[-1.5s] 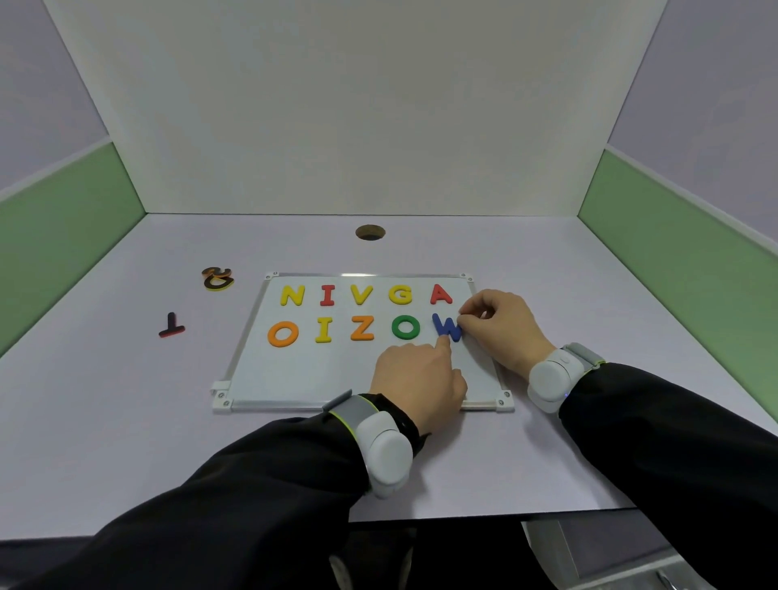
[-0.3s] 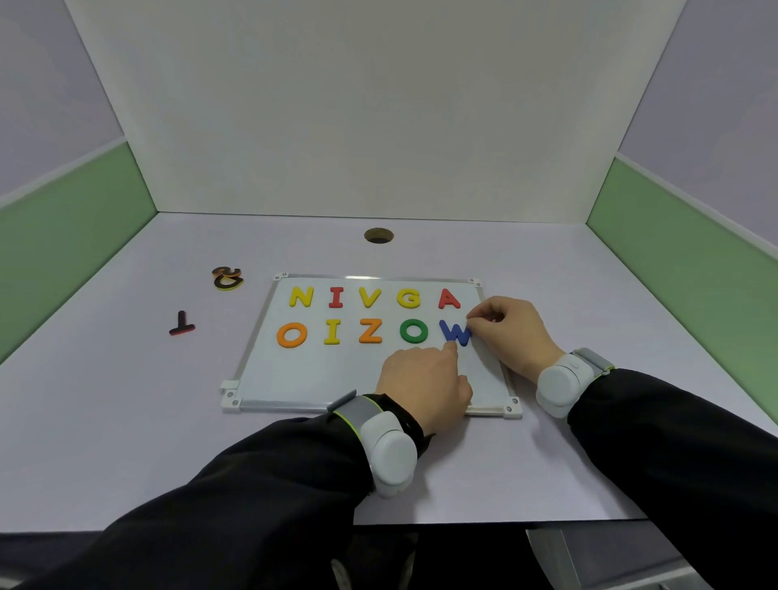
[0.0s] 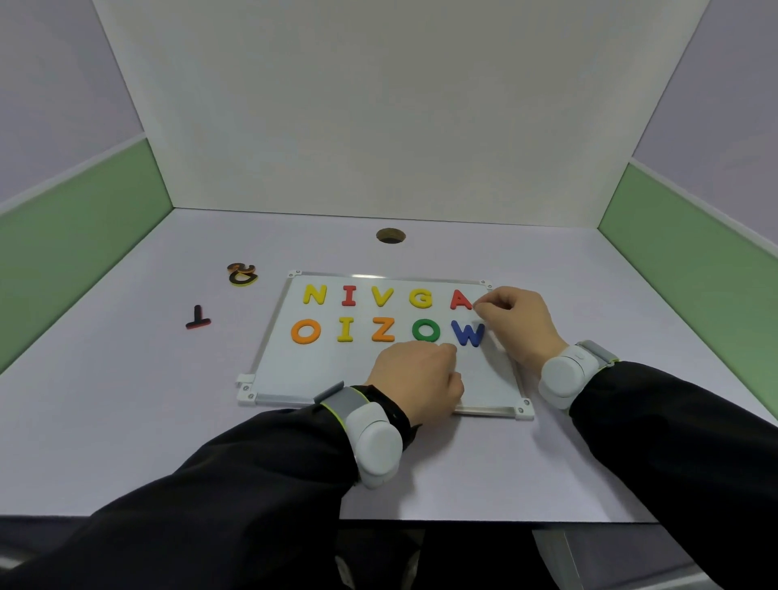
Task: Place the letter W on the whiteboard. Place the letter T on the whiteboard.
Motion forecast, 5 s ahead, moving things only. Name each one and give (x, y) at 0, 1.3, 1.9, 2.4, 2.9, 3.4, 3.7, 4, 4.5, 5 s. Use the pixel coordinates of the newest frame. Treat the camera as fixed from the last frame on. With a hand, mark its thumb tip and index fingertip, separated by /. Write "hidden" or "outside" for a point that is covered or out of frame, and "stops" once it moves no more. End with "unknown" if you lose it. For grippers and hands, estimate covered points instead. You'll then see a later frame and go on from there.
red letter T: (197, 317) (189, 316) (192, 314) (204, 312) (311, 294) (376, 339) (383, 366) stops
left hand: (454, 363)/(440, 364) (195, 317)/(195, 310) (198, 309)/(206, 308) (206, 288)/(203, 317) (304, 298)/(301, 317) (372, 351)/(373, 353) (383, 375)/(382, 377) (386, 375)/(381, 379) (386, 372)/(380, 369) (387, 369)/(385, 344)
right hand: (482, 307)/(474, 309) (255, 303)/(246, 304) (223, 314)/(209, 313) (224, 300)/(221, 301) (335, 283)/(330, 281) (395, 327)/(389, 328) (395, 350)/(390, 350) (394, 353)/(388, 355) stops

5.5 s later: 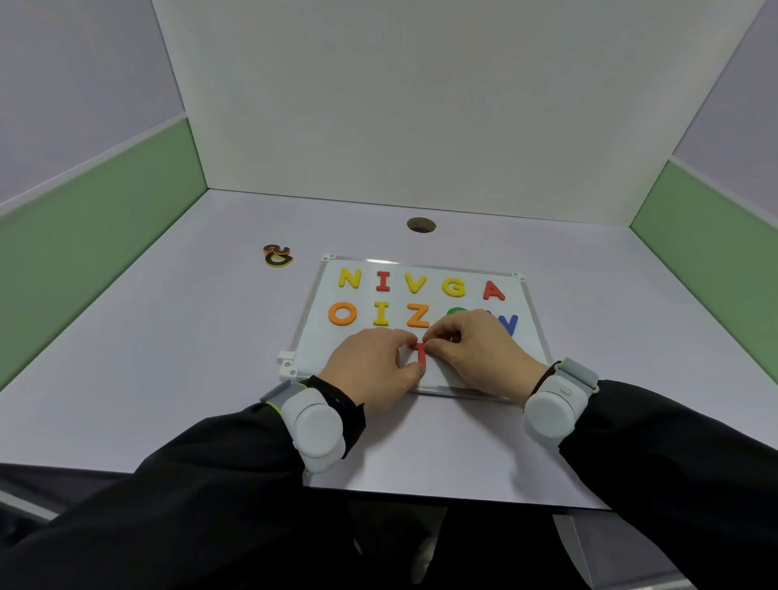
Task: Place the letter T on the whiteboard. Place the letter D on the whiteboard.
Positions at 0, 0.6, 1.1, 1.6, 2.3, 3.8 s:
yellow letter D: (278, 259) (278, 259) (278, 259) (278, 259) (274, 242) (411, 286)
left hand: (426, 349)/(420, 325) (423, 350)/(418, 328) (356, 298)/(356, 289) (282, 265)/(273, 257) (266, 234)/(256, 260) (385, 295)/(409, 278)
right hand: (425, 337)/(422, 335) (423, 337)/(421, 337) (392, 297)/(387, 301) (311, 270)/(305, 266) (301, 259)/(292, 245) (421, 278)/(417, 275)

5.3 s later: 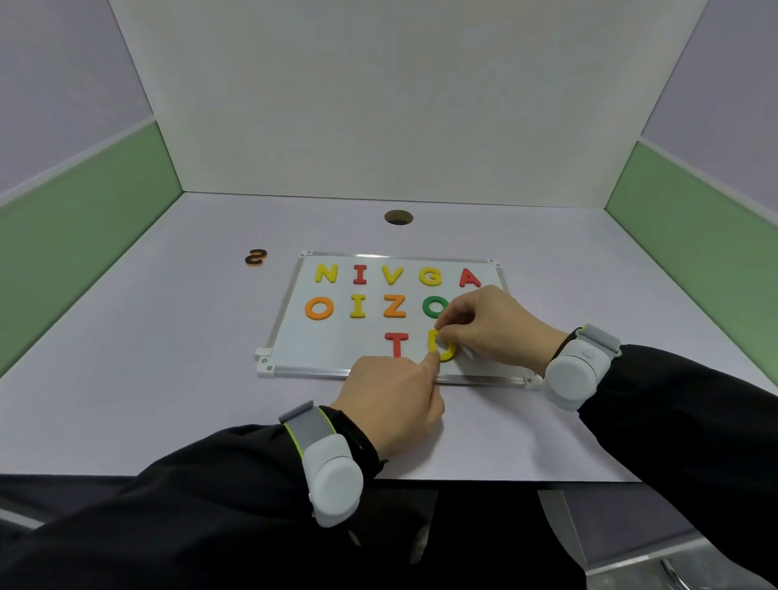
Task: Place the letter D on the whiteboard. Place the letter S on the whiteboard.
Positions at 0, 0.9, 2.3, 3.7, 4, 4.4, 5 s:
orange letter S: (255, 257) (255, 257) (255, 257) (269, 244) (296, 244) (361, 256) (429, 298)
left hand: (438, 371)/(436, 348) (438, 375)/(441, 334) (298, 282)/(296, 269) (251, 243)/(264, 260) (280, 245)/(289, 253) (353, 267)/(351, 260) (422, 308)/(420, 305)
right hand: (443, 331)/(438, 330) (442, 330)/(437, 331) (331, 271)/(326, 272) (277, 234)/(276, 234) (301, 232)/(303, 232) (368, 244)/(365, 246) (429, 282)/(425, 283)

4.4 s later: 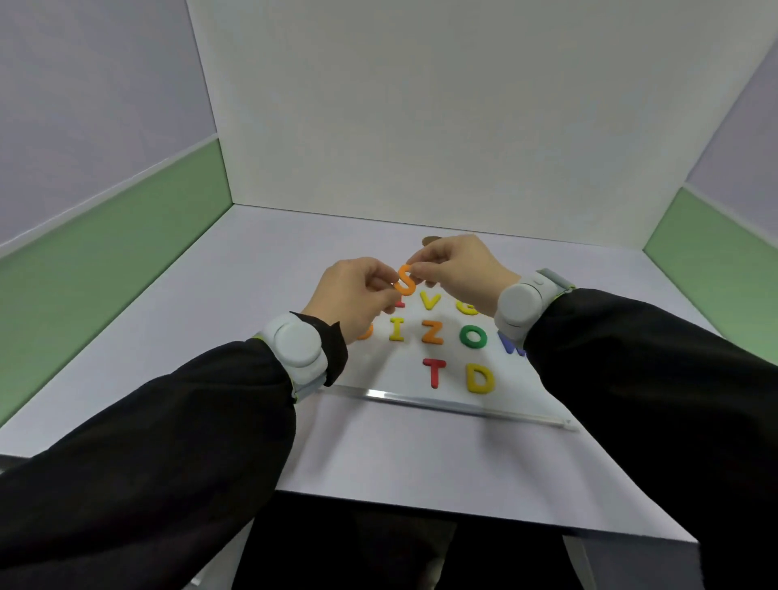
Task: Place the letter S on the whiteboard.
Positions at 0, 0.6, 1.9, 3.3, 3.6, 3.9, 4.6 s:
orange letter S: (405, 280) (471, 328) (533, 385) (524, 383) stops
left hand: (398, 291)/(396, 284) (463, 336)/(461, 333) (538, 423)/(535, 367) (533, 428)/(527, 370) stops
right hand: (413, 269)/(410, 270) (471, 311)/(466, 312) (525, 365)/(523, 369) (517, 369)/(519, 368) stops

